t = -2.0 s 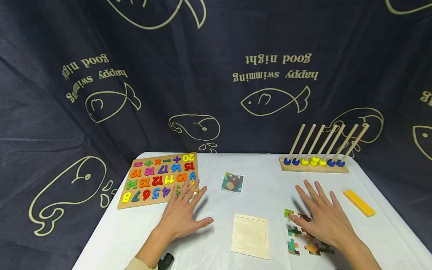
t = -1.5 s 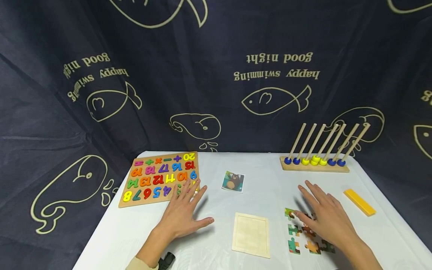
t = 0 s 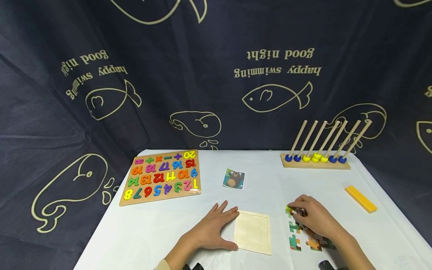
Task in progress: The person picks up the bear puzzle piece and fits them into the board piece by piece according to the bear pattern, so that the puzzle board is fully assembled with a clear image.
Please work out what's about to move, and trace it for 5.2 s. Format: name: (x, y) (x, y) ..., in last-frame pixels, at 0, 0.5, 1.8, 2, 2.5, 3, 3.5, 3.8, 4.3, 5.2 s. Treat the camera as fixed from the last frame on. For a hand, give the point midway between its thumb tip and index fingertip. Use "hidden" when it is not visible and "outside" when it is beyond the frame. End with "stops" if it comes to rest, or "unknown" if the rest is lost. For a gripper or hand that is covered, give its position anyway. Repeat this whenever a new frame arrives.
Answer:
light green corner puzzle piece: (290, 210) (288, 210) (265, 219) (261, 220) (256, 222) (255, 221) (250, 220) (246, 219) stops
right hand: (292, 212) (290, 211) (266, 220) (263, 221) (258, 222) (257, 222) (253, 224) (250, 224) (247, 225) (272, 207)

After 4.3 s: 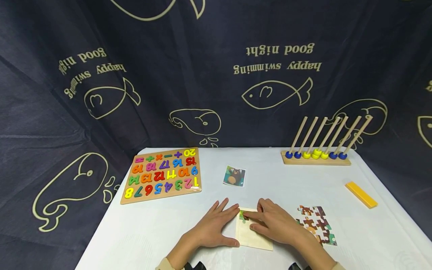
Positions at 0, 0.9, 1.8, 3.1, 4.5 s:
bear face puzzle piece: (306, 211) (306, 211) (306, 211) (305, 210) (293, 211)
right hand: (248, 222) (272, 204) (305, 210) (305, 214) (291, 212)

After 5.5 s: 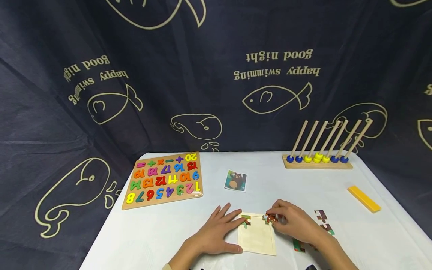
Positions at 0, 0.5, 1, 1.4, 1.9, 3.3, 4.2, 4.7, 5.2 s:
bear face puzzle piece: (270, 219) (262, 221) (257, 221) stops
right hand: (270, 221) (262, 223) (256, 223) (254, 222) (254, 223) (268, 216) (313, 211) (320, 213) (321, 216)

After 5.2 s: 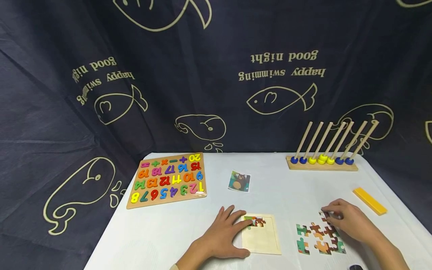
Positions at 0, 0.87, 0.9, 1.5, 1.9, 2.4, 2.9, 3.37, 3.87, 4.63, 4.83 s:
dark brown corner puzzle piece: (327, 215) (328, 216) (328, 216) (326, 217) (320, 215) (304, 214) (290, 217) (283, 218) (274, 220) (269, 222) (269, 222)
right hand: (326, 217) (324, 220) (324, 220) (323, 221) (317, 218) (301, 216) (289, 220) (282, 221) (273, 223) (267, 226) (266, 226)

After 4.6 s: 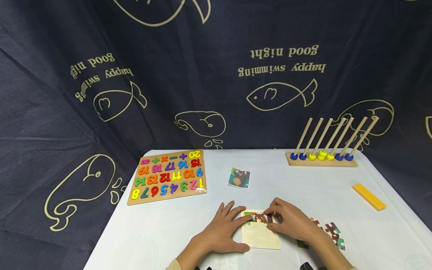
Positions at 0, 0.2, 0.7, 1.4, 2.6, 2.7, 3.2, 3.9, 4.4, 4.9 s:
brown and teal edge puzzle piece: (331, 228) (331, 228) (331, 228) hidden (332, 229) (332, 229) (329, 224) (320, 223) (309, 222) (298, 223)
right hand: (266, 222) (266, 222) (268, 220) (296, 214) (335, 231) (335, 232) (333, 230) (323, 228) (310, 226) (299, 225)

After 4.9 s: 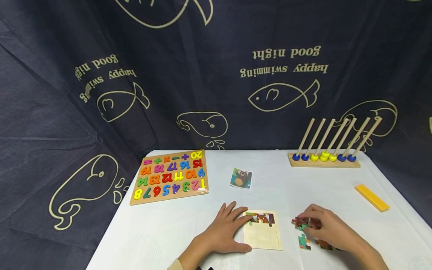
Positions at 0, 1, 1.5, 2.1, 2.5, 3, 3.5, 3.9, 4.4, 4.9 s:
brown and teal edge puzzle piece: (300, 224) (277, 226) (270, 227) stops
right hand: (301, 226) (278, 228) (273, 230) (272, 231) (272, 230) (274, 230) (297, 215) (308, 217) (311, 228) (317, 231)

